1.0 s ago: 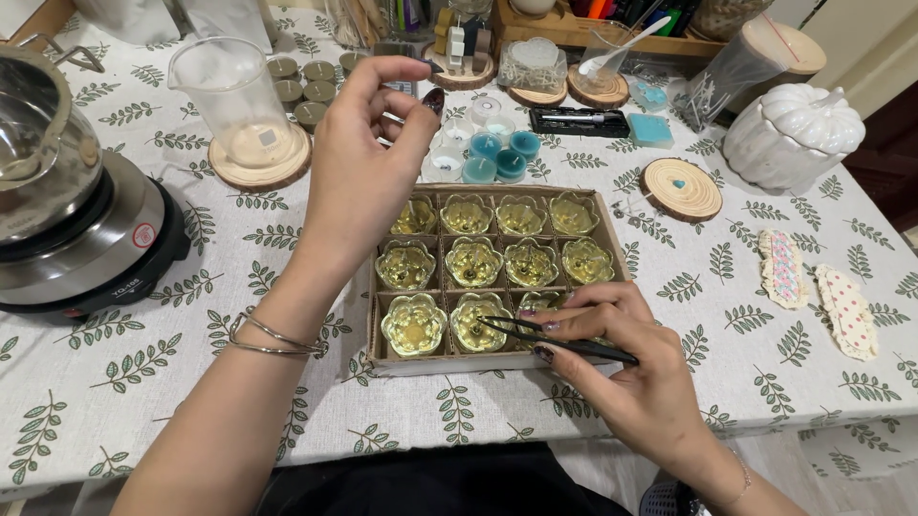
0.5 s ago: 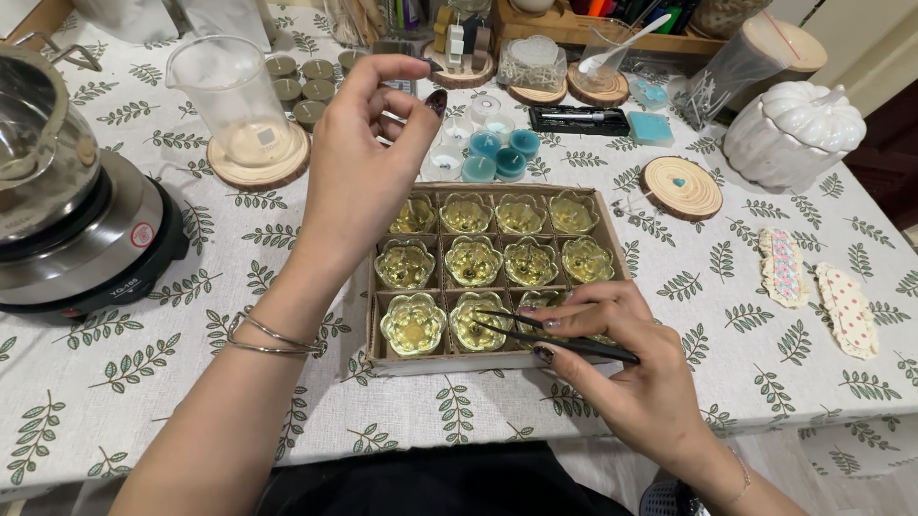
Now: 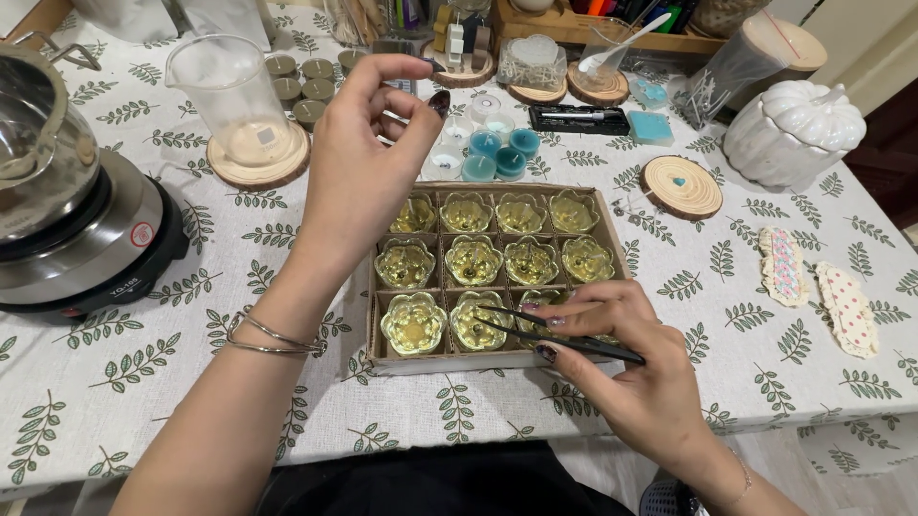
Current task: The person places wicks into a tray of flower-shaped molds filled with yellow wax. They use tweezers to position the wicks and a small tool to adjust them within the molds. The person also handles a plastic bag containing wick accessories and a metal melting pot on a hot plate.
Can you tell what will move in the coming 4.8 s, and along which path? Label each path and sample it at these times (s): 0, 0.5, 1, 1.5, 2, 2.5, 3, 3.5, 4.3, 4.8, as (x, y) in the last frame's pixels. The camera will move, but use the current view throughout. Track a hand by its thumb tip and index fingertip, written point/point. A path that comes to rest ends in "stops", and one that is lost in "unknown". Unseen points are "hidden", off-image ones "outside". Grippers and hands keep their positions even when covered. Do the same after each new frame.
black tweezers: (561, 338) (565, 350) (560, 344) (563, 351) (563, 342) (560, 339) (559, 340) (563, 345) (573, 360) (572, 348)
right hand: (554, 356)/(558, 332) (566, 372)/(566, 346) (558, 363)/(560, 345) (566, 372)/(561, 346) (561, 361)/(559, 339) (559, 357)/(560, 339) (559, 360)/(558, 339) (564, 364)/(562, 341) (574, 380)/(568, 355) (574, 369)/(567, 346)

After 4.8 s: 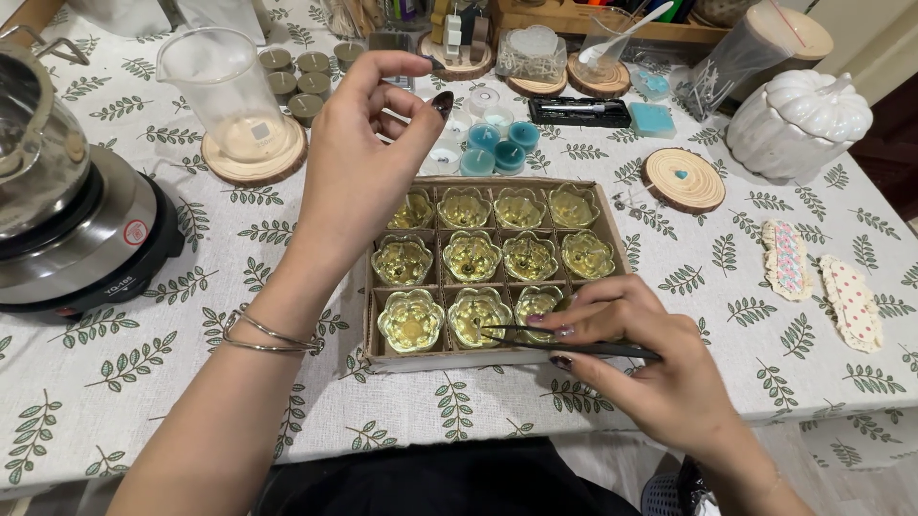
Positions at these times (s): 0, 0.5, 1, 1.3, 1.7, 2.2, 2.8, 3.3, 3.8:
black tweezers: (572, 343) (567, 335) (561, 316) (563, 307) (571, 306) (555, 304) (538, 299) (561, 307) (552, 322)
left hand: (432, 117)/(424, 73) (432, 116)/(424, 70) (433, 112)/(424, 66) (431, 112)/(424, 69) (425, 111)/(416, 72) (422, 112)/(412, 73) (430, 115)/(422, 78) (426, 112)/(418, 76) (402, 95)/(393, 59)
right hand: (574, 364)/(567, 341) (569, 364)/(551, 338) (567, 341)/(560, 322) (569, 329)/(562, 307) (574, 328)/(567, 302) (560, 328)/(556, 298) (540, 324)/(532, 299) (560, 332)/(561, 309) (549, 341)/(549, 321)

